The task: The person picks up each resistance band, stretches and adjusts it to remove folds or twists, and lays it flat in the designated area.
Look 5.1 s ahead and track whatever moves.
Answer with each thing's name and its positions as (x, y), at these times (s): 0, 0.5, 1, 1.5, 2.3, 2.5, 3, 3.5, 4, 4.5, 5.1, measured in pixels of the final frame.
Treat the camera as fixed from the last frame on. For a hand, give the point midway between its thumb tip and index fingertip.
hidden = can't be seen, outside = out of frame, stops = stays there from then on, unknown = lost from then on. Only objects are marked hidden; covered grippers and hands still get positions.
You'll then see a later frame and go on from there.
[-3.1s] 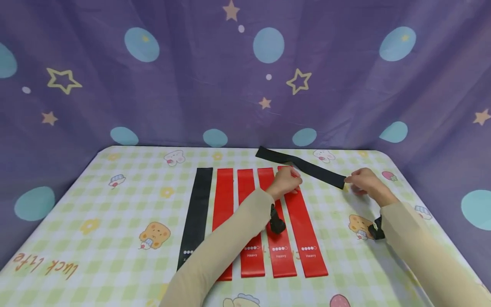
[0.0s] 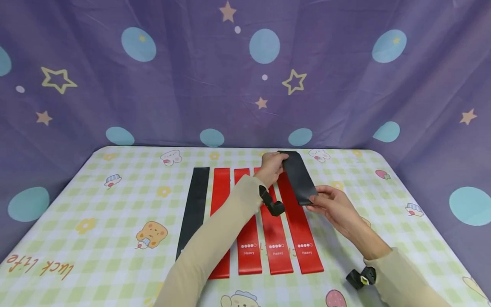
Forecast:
black resistance band: (295, 169) (297, 174) (291, 184) (289, 190) (293, 194) (294, 194) (299, 190) (298, 188) (297, 186) (296, 183) (298, 182)
left hand: (282, 153) (282, 153) (274, 154) (268, 150) (257, 150) (256, 150) (252, 153) (244, 160) (241, 165) (238, 169) (238, 169)
right hand: (305, 193) (305, 202) (303, 217) (302, 230) (319, 229) (322, 227) (338, 212) (348, 197) (345, 191) stops

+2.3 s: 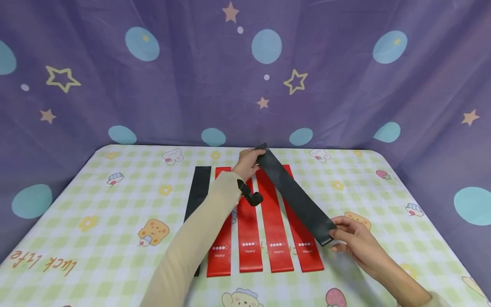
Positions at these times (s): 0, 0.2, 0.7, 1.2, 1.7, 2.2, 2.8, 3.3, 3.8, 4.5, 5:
black resistance band: (294, 193) (295, 193) (300, 189) (299, 187) (298, 185) (297, 182) (300, 181) (299, 182) (296, 186) (297, 191) (303, 195)
left hand: (259, 149) (257, 150) (253, 152) (246, 159) (242, 164) (240, 168) (239, 168) (241, 183) (245, 199) (257, 216) (278, 233)
right hand: (320, 228) (323, 225) (339, 211) (348, 196) (346, 191) (345, 189) (348, 190) (341, 180) (333, 171) (322, 164) (314, 161)

